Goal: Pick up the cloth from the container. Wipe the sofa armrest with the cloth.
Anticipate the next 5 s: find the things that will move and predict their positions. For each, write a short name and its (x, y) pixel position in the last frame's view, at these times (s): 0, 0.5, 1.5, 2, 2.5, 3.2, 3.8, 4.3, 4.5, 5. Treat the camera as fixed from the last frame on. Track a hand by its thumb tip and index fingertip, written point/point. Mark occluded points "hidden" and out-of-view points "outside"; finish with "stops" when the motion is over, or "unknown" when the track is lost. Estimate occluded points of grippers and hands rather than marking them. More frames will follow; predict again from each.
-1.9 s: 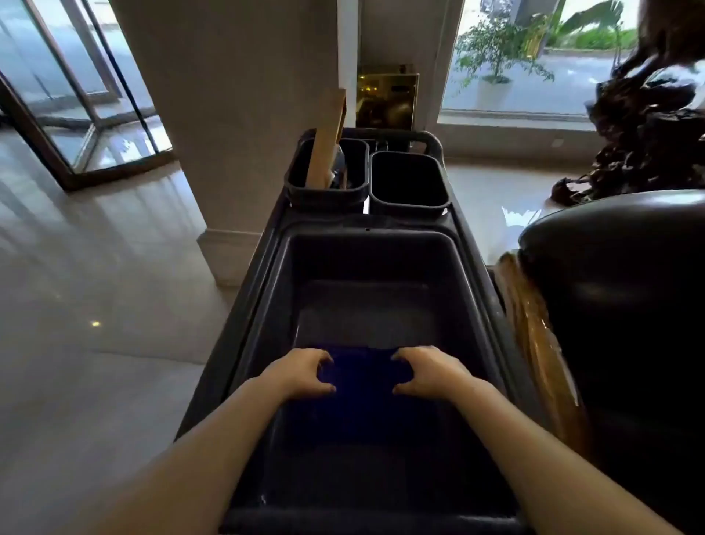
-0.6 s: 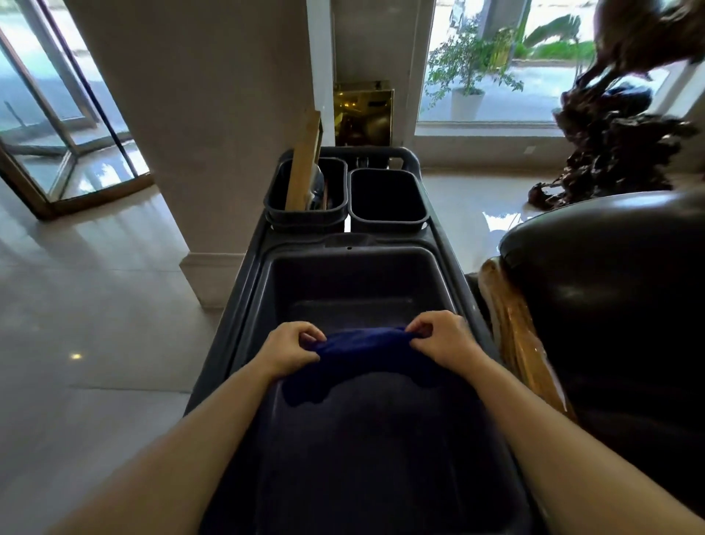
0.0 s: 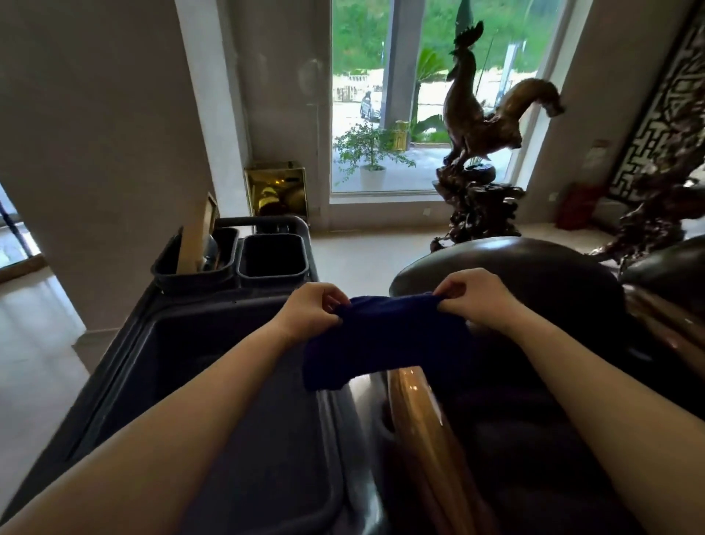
blue cloth: (388, 335) (498, 423) (454, 460) (429, 416) (414, 367) (397, 343) (431, 367) (578, 337) outside outside
left hand: (337, 323)/(348, 310) (451, 421)/(456, 406) (442, 453)/(428, 429) (425, 413)/(415, 398) (408, 363)/(400, 343) (398, 346)/(388, 331) (419, 358)/(419, 351) (553, 329)/(560, 319) (677, 335)/(682, 324) outside
right hand: (438, 307)/(430, 300) (528, 401)/(521, 394) (461, 446)/(466, 421) (430, 409)/(435, 387) (412, 361)/(419, 342) (400, 338)/(398, 325) (436, 354)/(432, 350) (587, 330)/(583, 319) outside/(704, 325) outside

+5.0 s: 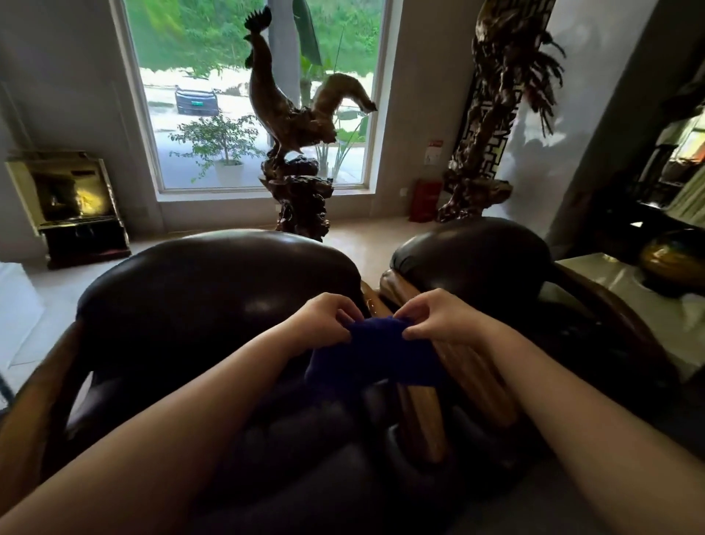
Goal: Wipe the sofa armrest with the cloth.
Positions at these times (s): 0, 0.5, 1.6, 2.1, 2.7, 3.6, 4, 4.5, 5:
blue cloth: (374, 353) (439, 333) (410, 317) (401, 336) (388, 318) (399, 327) (424, 305) (469, 303) (480, 352)
left hand: (346, 339)/(362, 324) (420, 327)/(429, 320) (400, 319)/(402, 313) (392, 335)/(383, 322) (389, 328)/(380, 311) (394, 327)/(395, 324) (414, 304)/(416, 298) (457, 304)/(459, 298) (470, 346)/(461, 331)
right hand: (403, 336)/(390, 321) (452, 327)/(443, 317) (417, 317)/(410, 310) (402, 330)/(405, 316) (391, 324)/(391, 308) (406, 328)/(402, 325) (431, 299)/(425, 296) (476, 296)/(470, 294) (481, 348)/(474, 335)

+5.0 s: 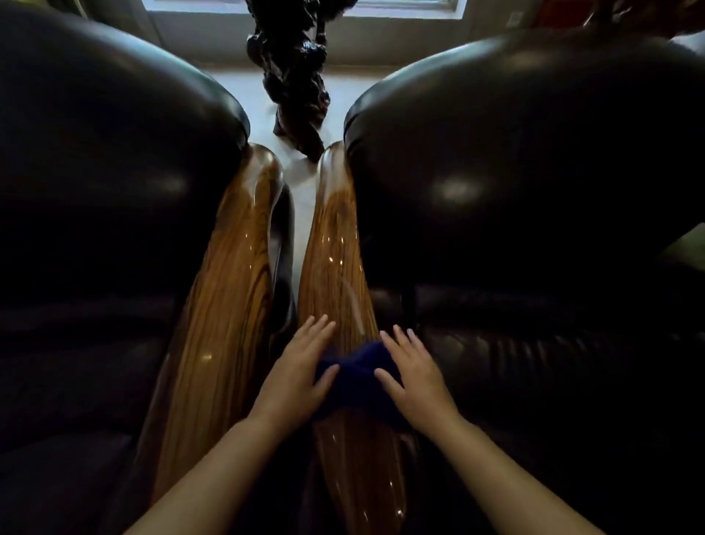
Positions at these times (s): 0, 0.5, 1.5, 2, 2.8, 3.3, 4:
blue cloth: (359, 381) (346, 368) (335, 228) (336, 215) outside hidden hidden
left hand: (334, 361)/(333, 317) (339, 350)/(316, 319) (335, 233)/(328, 207) (327, 217)/(330, 204) outside unknown
right hand: (375, 367)/(382, 329) (358, 346)/(384, 314) (341, 230)/(347, 206) (344, 214)/(340, 207) outside unknown

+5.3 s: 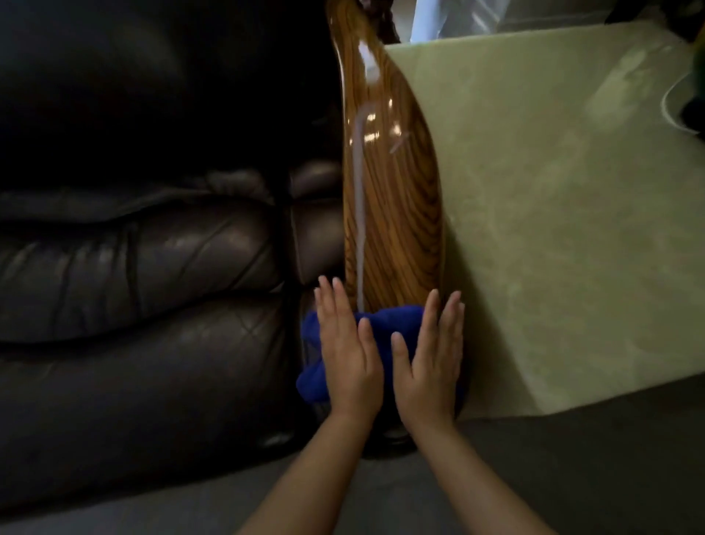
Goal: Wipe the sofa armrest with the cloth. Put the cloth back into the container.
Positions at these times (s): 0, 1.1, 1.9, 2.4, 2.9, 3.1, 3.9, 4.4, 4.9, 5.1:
blue cloth: (380, 353) (384, 201) (380, 116) (369, 64) (367, 65) (372, 79) hidden hidden hidden hidden
left hand: (363, 316)/(333, 279) (372, 188)/(350, 141) (377, 145)/(366, 93) (361, 69)/(349, 26) (358, 75)/(354, 45) (350, 83)/(359, 66) unknown
right hand: (395, 330)/(436, 291) (386, 194)/(402, 152) (388, 136)/(393, 87) (373, 76)/(368, 39) (376, 67)/(371, 47) (387, 78)/(378, 81) unknown

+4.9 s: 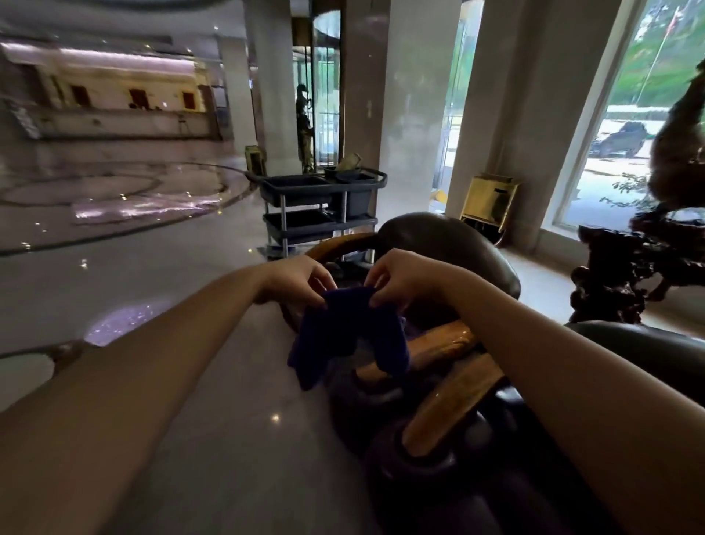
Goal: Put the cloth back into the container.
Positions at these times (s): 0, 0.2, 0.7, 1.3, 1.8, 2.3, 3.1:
blue cloth: (348, 328) (305, 289) (242, 224) (214, 180) (224, 158) (244, 148) (283, 168)
left hand: (327, 307)/(341, 298) (284, 273)/(296, 265) (225, 214)/(234, 211) (203, 171)/(209, 169) (216, 151)/(221, 150) (240, 142)/(244, 142) (281, 164)/(283, 165)
right hand: (372, 303)/(364, 294) (321, 268)/(315, 260) (253, 211)/(248, 205) (223, 170)/(219, 167) (231, 151)/(228, 148) (250, 143)/(250, 142) (288, 166)/(289, 166)

